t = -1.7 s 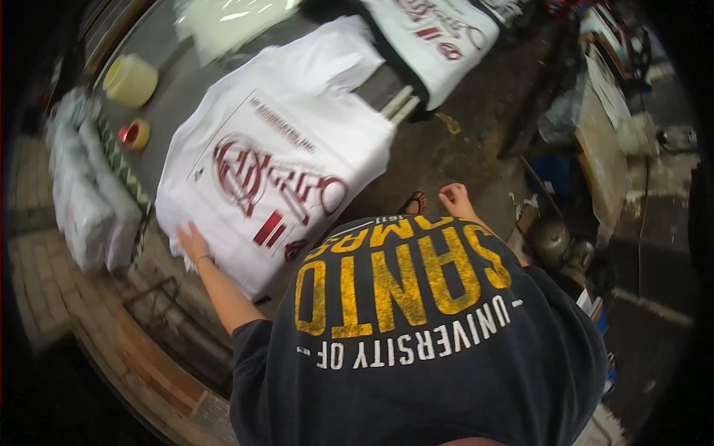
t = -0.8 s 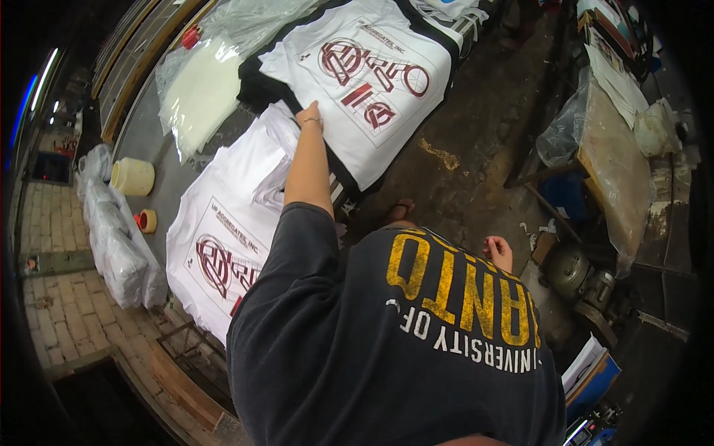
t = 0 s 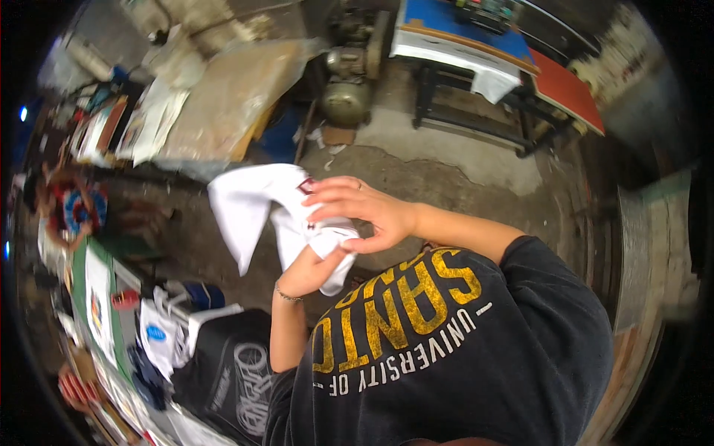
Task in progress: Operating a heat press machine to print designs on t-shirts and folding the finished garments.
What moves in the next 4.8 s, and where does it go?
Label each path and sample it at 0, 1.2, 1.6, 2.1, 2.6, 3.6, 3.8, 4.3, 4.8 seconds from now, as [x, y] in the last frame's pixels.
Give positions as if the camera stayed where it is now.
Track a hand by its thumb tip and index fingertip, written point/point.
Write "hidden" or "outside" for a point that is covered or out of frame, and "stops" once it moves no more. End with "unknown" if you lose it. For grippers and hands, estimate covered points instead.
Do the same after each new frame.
white t-shirt with maroon print: [284, 212] [607, 123] [621, 90] [609, 57] [588, 33] [565, 82] stops
left hand: [344, 250]/[350, 239] [593, 102]/[596, 113] [599, 70]/[601, 76] [581, 1]/outside outside [534, 74]/[527, 77] [532, 78]/[527, 82] [523, 59]/[516, 63] [540, 47]/[536, 42]
right hand: [347, 252]/[318, 221] [648, 142]/[650, 142] [657, 131]/[662, 129] [666, 100]/[666, 96] [645, 53]/[646, 54] [615, 128]/[614, 124] [615, 129]/[613, 125] [601, 105]/[602, 105] [601, 105]/[604, 106]

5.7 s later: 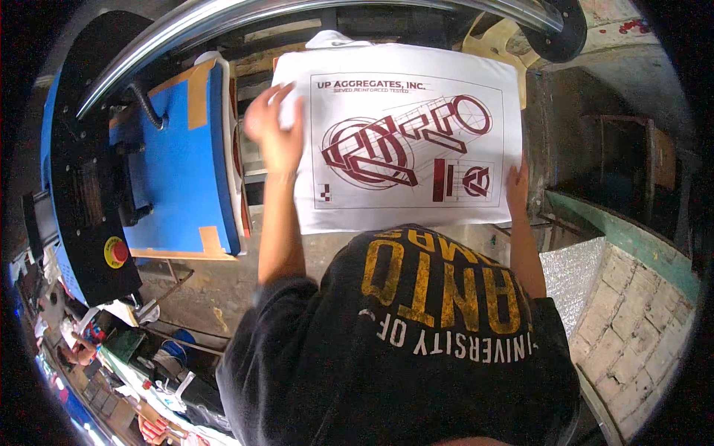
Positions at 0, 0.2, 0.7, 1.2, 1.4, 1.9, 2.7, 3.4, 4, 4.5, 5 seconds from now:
white t-shirt with maroon print: [231, 134] [231, 134] [231, 134] [231, 134] [231, 134] [231, 134] [231, 134] [231, 134] [231, 134] [290, 61] [296, 125]
blue and black sliding heat press head: [128, 173] [128, 173] [128, 153] [142, 149] [176, 145] [344, 189] [467, 175] [576, 30] stops
left hand: [302, 100]/[291, 84] [142, 225]/[127, 229] [134, 261]/[117, 266] [159, 266]/[146, 273] [188, 265]/[175, 271] [322, 282]/[296, 318] [434, 246]/[446, 240] [443, 285]/[443, 288] [427, 299]/[405, 300] [420, 262]/[410, 261] [435, 326]/[411, 340]
right hand: [516, 170]/[525, 159] [517, 196]/[520, 190] [520, 186]/[525, 182] [514, 198]/[511, 202] [525, 198]/[520, 203] unknown

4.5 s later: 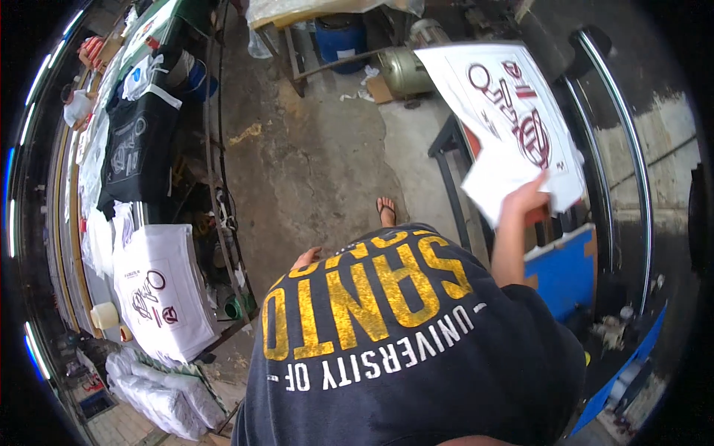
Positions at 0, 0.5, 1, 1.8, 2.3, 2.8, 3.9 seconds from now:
white t-shirt with maroon print: [508, 123] [325, 264] [196, 364] [147, 354] [105, 305] [71, 316] [100, 230]
left hand: [327, 241]/[323, 230] [281, 270]/[264, 246] [219, 343]/[208, 334] [180, 333]/[179, 328] [140, 337]/[141, 335] [92, 362]/[91, 361] [99, 271]/[96, 273]
right hand: [548, 162]/[546, 174] [349, 215]/[352, 199] [179, 347]/[183, 335] [130, 365]/[130, 358] [72, 263]/[73, 257] [61, 186]/[63, 178] [114, 130]/[112, 122]

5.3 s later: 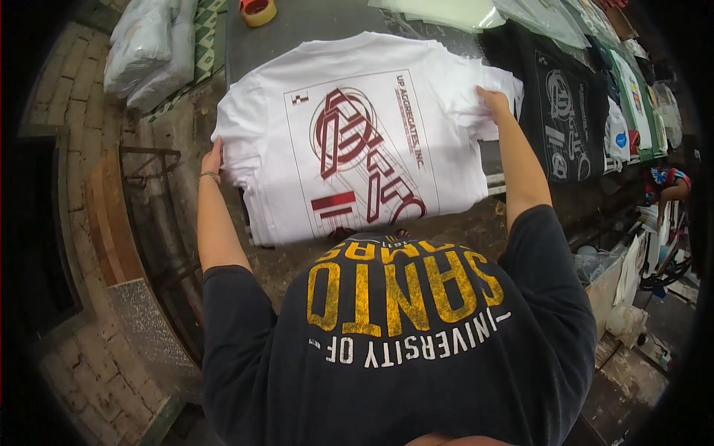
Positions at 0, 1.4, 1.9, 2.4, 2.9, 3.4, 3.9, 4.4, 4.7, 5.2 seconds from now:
white t-shirt with maroon print: [357, 139] [379, 121] stops
black t-shirt with gray print: [558, 109] [558, 109] [558, 109] [558, 109] [558, 109] [554, 123] [570, 109] [583, 130] [618, 193] [584, 309]
left hand: [218, 138]/[220, 152] [220, 130]/[212, 138] [310, 107]/[295, 87] [464, 140]/[459, 129] [517, 89]/[504, 72] [552, 43]/[546, 30] [558, 54]/[564, 56] [617, 156]/[621, 155] [602, 167]/[599, 150] [595, 292]/[591, 288]
right hand: [475, 91]/[481, 96] [436, 75]/[441, 59] [492, 174]/[504, 166] [527, 182]/[529, 183] [550, 235]/[547, 234] [579, 217]/[576, 217] [569, 176]/[565, 176] [613, 142]/[621, 126] [648, 216]/[643, 211] [568, 344]/[567, 351]

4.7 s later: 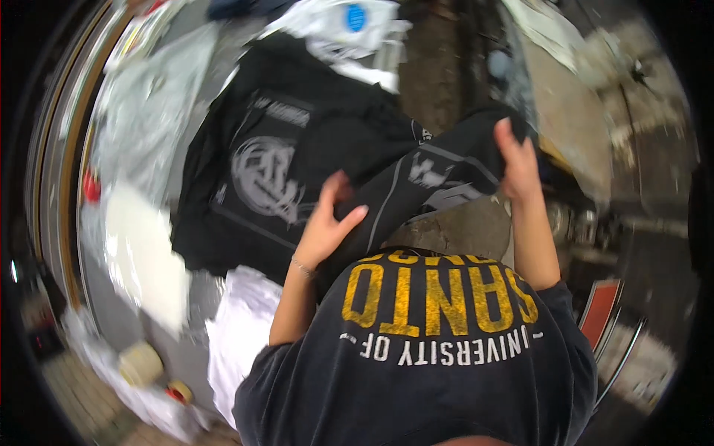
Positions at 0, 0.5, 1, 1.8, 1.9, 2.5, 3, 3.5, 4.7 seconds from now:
black t-shirt with gray print: [424, 173] [541, 248] [553, 279] [607, 276] [616, 281] [621, 277] [581, 263] [593, 272] [599, 273]
left hand: [363, 211]/[340, 184] [539, 235]/[531, 231] [561, 265]/[564, 261] [631, 213]/[635, 218] [638, 214]/[641, 220] [665, 205]/[666, 205] [617, 199]/[617, 196] [609, 203]/[603, 197] [600, 196]/[594, 192]
right hand: [500, 128]/[484, 123] [565, 282]/[576, 267] [549, 298]/[552, 297] [587, 369]/[585, 367] [595, 368]/[595, 366] [625, 347]/[631, 356] [605, 319]/[606, 324] [594, 320]/[595, 324] [558, 337]/[553, 337]

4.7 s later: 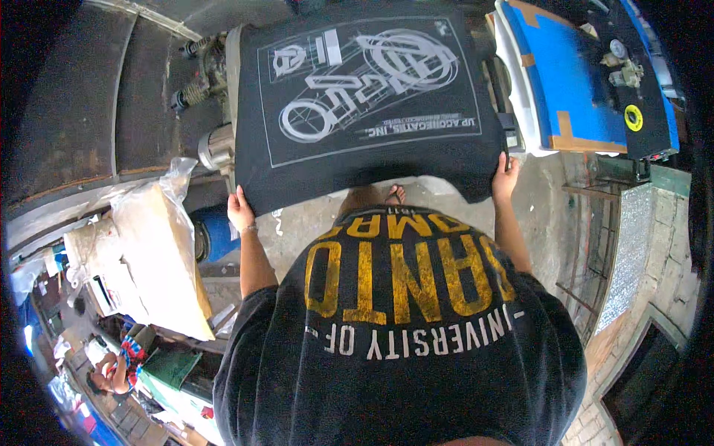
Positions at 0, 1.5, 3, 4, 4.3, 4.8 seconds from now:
black t-shirt with gray print: [363, 100] [365, 105] [371, 123] [362, 89] stops
blue and black sliding heat press head: [602, 78] [602, 78] [602, 78] [602, 78] [602, 68] [574, 62]
left hand: [239, 187]/[243, 201] [288, 147]/[311, 138] [264, 47]/[262, 49] [294, 217]/[276, 211] [348, 256]/[343, 257] [364, 243]/[359, 236]
right hand: [502, 154]/[503, 157] [471, 128]/[448, 118] [392, 9]/[408, 16] [605, 161]/[623, 164] [630, 157]/[636, 151] [607, 162]/[615, 163]

